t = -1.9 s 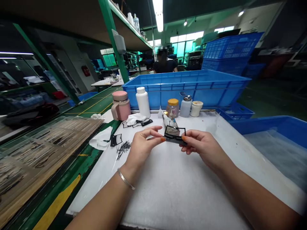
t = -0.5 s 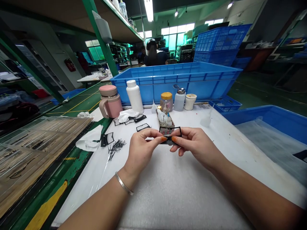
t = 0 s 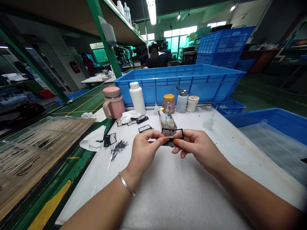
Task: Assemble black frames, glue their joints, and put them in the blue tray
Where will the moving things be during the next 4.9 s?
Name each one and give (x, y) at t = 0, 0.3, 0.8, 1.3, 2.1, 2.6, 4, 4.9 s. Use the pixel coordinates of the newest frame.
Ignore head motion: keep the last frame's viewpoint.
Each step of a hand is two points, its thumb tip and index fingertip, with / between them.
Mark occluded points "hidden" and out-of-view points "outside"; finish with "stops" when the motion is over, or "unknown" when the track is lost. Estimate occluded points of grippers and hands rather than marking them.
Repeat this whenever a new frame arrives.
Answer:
right hand: (173, 140)/(172, 140) (172, 141)/(170, 140) (171, 141)/(169, 139) (171, 142)/(172, 143) (180, 149)/(179, 142) (176, 145)/(177, 144) (177, 134)/(170, 141) (180, 131)/(177, 140)

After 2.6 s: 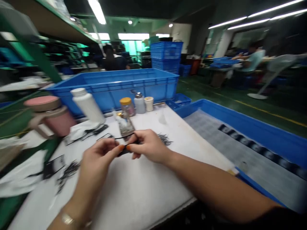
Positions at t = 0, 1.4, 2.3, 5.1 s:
black plastic frame: (125, 145) (123, 144) (127, 141) (114, 138)
translucent glue squeeze bottle: (162, 118) (162, 118) (162, 118) (159, 137)
right hand: (126, 149)/(128, 147) (128, 138)/(125, 145) (130, 134)/(130, 143) (139, 145)/(140, 138)

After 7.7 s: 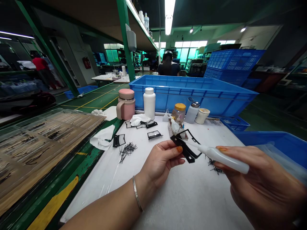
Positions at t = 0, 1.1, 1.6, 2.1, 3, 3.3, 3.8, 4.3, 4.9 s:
black plastic frame: (186, 146) (180, 139) (181, 139) (181, 139) (174, 134) (167, 129) stops
translucent glue squeeze bottle: (223, 159) (225, 163) (223, 162) (223, 163) (214, 173) (208, 169) (219, 129) (202, 127) (200, 128)
left hand: (184, 147)/(184, 145) (177, 143)/(176, 140) (177, 143)/(176, 139) (177, 142)/(176, 139) (171, 138)/(169, 135) (165, 134)/(162, 132) stops
right hand: (217, 162)/(222, 155) (216, 166)/(222, 157) (217, 167)/(222, 157) (217, 165)/(221, 157) (210, 174)/(208, 167) (208, 171)/(204, 169) (212, 134)/(217, 130) (196, 131)/(198, 127) (175, 128)/(175, 133)

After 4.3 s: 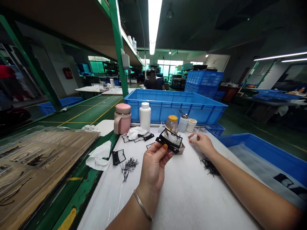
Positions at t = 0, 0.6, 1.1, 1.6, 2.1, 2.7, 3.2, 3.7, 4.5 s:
black plastic frame: (169, 141) (171, 141) (179, 146) (184, 148) (183, 149) (183, 149) (170, 141) (172, 142) (216, 146)
thin metal pick tool: hidden (172, 135) (215, 135) (194, 140) (201, 142) (200, 142) (192, 135) (176, 134) hidden
left hand: (169, 145)/(165, 143) (170, 145)/(166, 143) (175, 148)/(173, 147) (179, 151)/(177, 150) (178, 150)/(177, 150) (178, 150)/(177, 151) (166, 146)/(163, 144) (169, 146)/(167, 144) (186, 152)/(183, 149)
right hand: (190, 140)/(190, 136) (175, 140)/(174, 144) (222, 133)/(213, 133) (205, 137)/(198, 137) (211, 134)/(205, 137) (211, 134)/(204, 137) (204, 127)/(199, 131) (178, 137)/(178, 133) (220, 146)/(219, 152)

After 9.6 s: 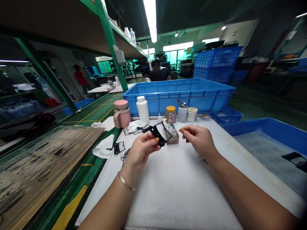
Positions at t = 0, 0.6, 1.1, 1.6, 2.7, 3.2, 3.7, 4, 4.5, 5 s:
black plastic frame: (161, 134) (169, 141) (176, 146) (181, 133) hidden hidden (173, 129) (170, 146) (168, 146) (165, 147)
left hand: (158, 138)/(157, 137) (171, 148)/(168, 148) (169, 151)/(173, 150) (169, 149)/(172, 143) unknown
right hand: (183, 130)/(181, 132) (207, 147)/(204, 146) (183, 135)/(182, 147) (186, 133)/(185, 133) unknown

